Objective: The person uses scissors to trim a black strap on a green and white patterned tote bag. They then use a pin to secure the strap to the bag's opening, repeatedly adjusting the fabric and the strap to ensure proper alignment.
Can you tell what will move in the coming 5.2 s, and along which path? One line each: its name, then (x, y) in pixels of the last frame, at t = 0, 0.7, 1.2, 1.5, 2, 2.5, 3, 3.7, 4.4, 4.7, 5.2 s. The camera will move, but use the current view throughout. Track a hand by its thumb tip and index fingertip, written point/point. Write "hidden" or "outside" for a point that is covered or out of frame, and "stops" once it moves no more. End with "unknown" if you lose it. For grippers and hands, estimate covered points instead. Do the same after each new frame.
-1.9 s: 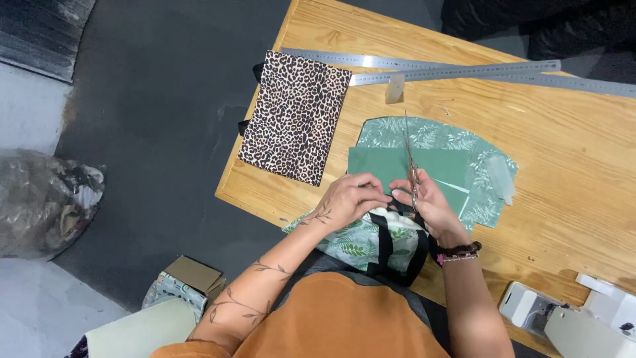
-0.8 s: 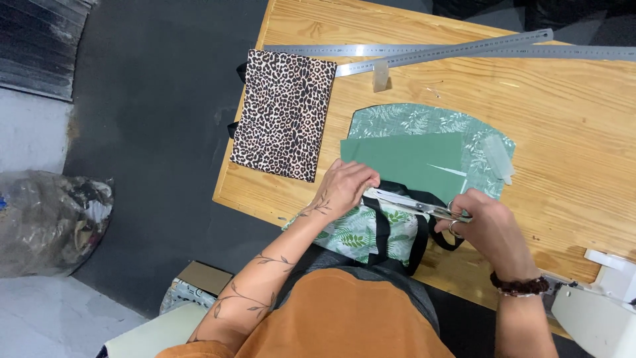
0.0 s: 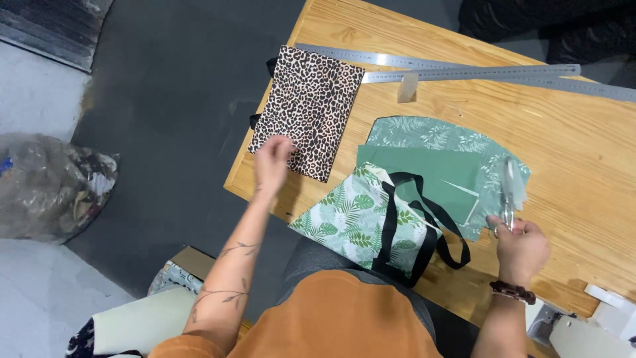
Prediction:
metal scissors: (507, 199) (443, 232) (437, 249) (434, 247) (445, 249) (461, 260) (452, 267) (447, 259) (447, 247) (446, 244) (493, 254)
green and white leaf-print tote bag with black straps: (370, 221) (377, 234) (376, 234) (374, 233) (379, 234) (377, 230) (378, 226) (379, 228) (378, 227) (379, 226) (368, 222)
left hand: (287, 146)/(294, 142) (405, 201)/(415, 181) (410, 199)/(397, 199) (406, 198)/(399, 196) (421, 179)/(419, 181) (410, 228)/(410, 225) (432, 218)/(427, 214) (442, 221)/(445, 212) (440, 221)/(443, 213) (444, 218)/(447, 210) (359, 165)/(357, 148)
right hand: (490, 214)/(507, 235) (431, 260)/(455, 260) (423, 275)/(447, 274) (422, 272)/(446, 272) (426, 268)/(448, 272) (439, 286)/(463, 289) (435, 295)/(458, 297) (429, 285)/(450, 287) (425, 265)/(450, 266) (426, 261)/(450, 264) (474, 262)/(481, 275)

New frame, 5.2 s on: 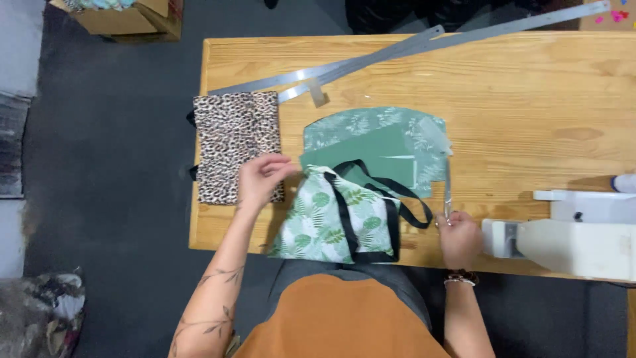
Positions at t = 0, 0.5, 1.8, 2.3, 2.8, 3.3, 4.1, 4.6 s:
green and white leaf-print tote bag with black straps: (336, 219) (336, 219) (336, 210) (330, 211) (326, 214) stops
small sewing pin: hidden hidden hidden (378, 89) (347, 160) (346, 151) (344, 138) (353, 149)
left hand: (296, 169)/(289, 155) (144, 226)/(140, 217) (325, 155)/(329, 161) (326, 158)/(325, 165) (329, 156)/(328, 165) (326, 183)/(330, 173) (324, 186)/(321, 182) (324, 179)/(321, 175)

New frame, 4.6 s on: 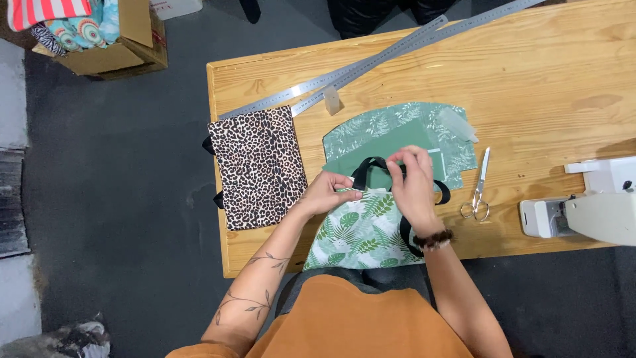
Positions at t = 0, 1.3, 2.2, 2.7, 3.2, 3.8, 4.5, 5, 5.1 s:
green and white leaf-print tote bag with black straps: (362, 231) (363, 233) (362, 232) (363, 234) (368, 229) (384, 231) (393, 237) (401, 235) (401, 237)
small sewing pin: (391, 159) (367, 197) (370, 203) (368, 215) hidden hidden hidden hidden hidden
left hand: (364, 194)/(359, 189) (362, 198)/(355, 193) (356, 194)/(360, 200) (363, 206)/(368, 208) (357, 191)/(360, 199) (423, 207)/(422, 196) (435, 210)/(436, 205) (439, 221)/(431, 216) (435, 224)/(429, 217)
right hand: (388, 163)/(388, 164) (368, 203)/(373, 204) (370, 207)/(374, 206) (367, 221)/(371, 216) (384, 224)/(388, 205) (443, 202)/(449, 190) (426, 225)/(435, 201) (457, 208)/(457, 208) (457, 211)/(457, 209)

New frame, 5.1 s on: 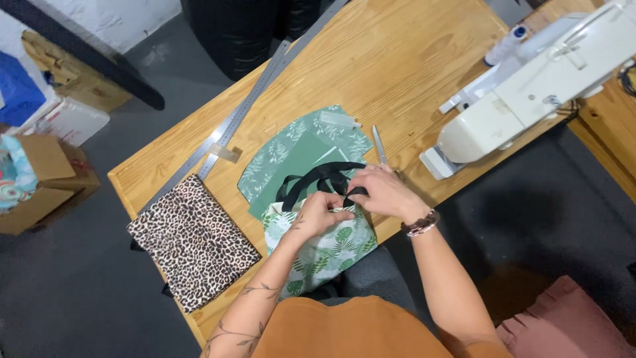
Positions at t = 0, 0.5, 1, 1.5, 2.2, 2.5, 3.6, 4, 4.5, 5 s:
green and white leaf-print tote bag with black straps: (323, 244) (319, 242) (314, 238) (315, 233) (310, 229) (304, 223) (308, 227) (309, 231) stops
small sewing pin: hidden hidden hidden hidden hidden (272, 126) (341, 196) (343, 199) (342, 193) (343, 198)
left hand: (349, 216)/(343, 212) (351, 217)/(344, 217) (346, 216)/(339, 210) (341, 211)/(336, 204) (337, 191)/(332, 194) (334, 192)/(325, 190) (339, 206)/(328, 188) (340, 206)/(325, 192) (341, 205)/(325, 197) (340, 207)/(320, 201)
right hand: (352, 198)/(353, 196) (350, 186)/(348, 184) (343, 216)/(336, 201) (344, 206)/(349, 202) (315, 153)/(320, 155) (274, 128)/(272, 124) (348, 199)/(345, 198) (350, 200)/(346, 200) (350, 188)/(351, 193) (345, 199)/(351, 201)

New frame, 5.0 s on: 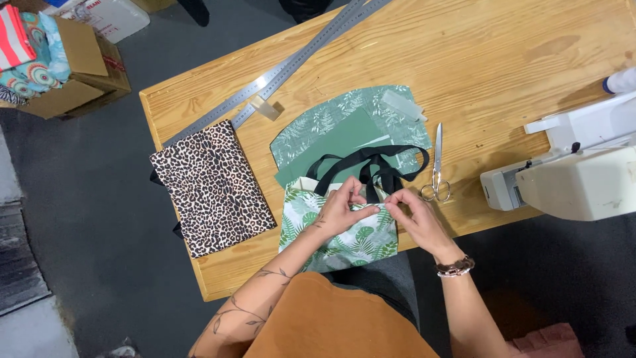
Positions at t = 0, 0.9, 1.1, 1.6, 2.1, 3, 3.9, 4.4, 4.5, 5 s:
green and white leaf-print tote bag with black straps: (340, 227) (339, 226) (341, 226) (343, 226) (347, 231) (338, 249) (333, 249) (336, 247) (334, 249) (332, 252)
left hand: (376, 210)/(357, 196) (376, 210)/(355, 197) (372, 209)/(358, 195) (371, 209)/(362, 201) (377, 218)/(369, 206) (330, 234)/(321, 218) (341, 236)/(338, 229) (340, 231)/(334, 232) (339, 231)/(334, 233) (336, 235)/(333, 231)
right hand: (386, 206)/(392, 209) (377, 217)/(384, 216) (384, 208)/(385, 210) (385, 215)/(387, 218) (381, 233)/(391, 216) (386, 234)/(389, 223) (349, 237)/(354, 227) (352, 232)/(359, 232) (350, 232)/(359, 234) (362, 239)/(368, 243)

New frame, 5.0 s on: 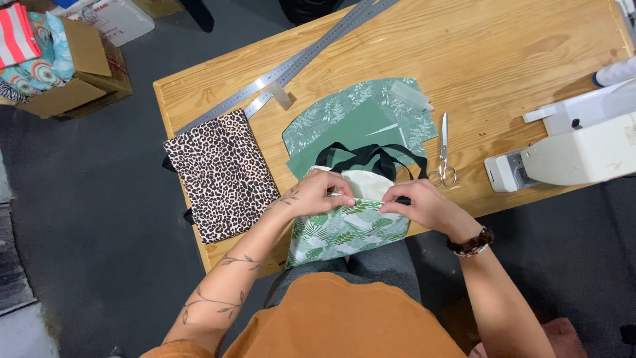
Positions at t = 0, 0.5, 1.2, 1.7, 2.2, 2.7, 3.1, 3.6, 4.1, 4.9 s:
green and white leaf-print tote bag with black straps: (350, 221) (349, 217) (346, 215) (342, 214) (341, 211) (342, 209) (342, 206) (346, 203) (346, 196) (340, 204)
small sewing pin: hidden hidden hidden hidden hidden hidden hidden hidden (335, 75) (353, 175)
left hand: (354, 204)/(351, 202) (350, 205)/(348, 198) (354, 198)/(355, 195) (343, 199)/(339, 189) (336, 188)/(336, 187) (330, 199)/(331, 180) (337, 188)/(332, 183) (354, 183)/(352, 179) stops
right hand: (379, 208)/(385, 212) (381, 207)/(381, 208) (373, 200)/(375, 204) (357, 194)/(357, 195) (357, 190)/(358, 194) (358, 185)/(358, 190) (357, 183)/(356, 190) (358, 173)/(359, 177) (336, 88)/(336, 77) (359, 181)/(359, 180)

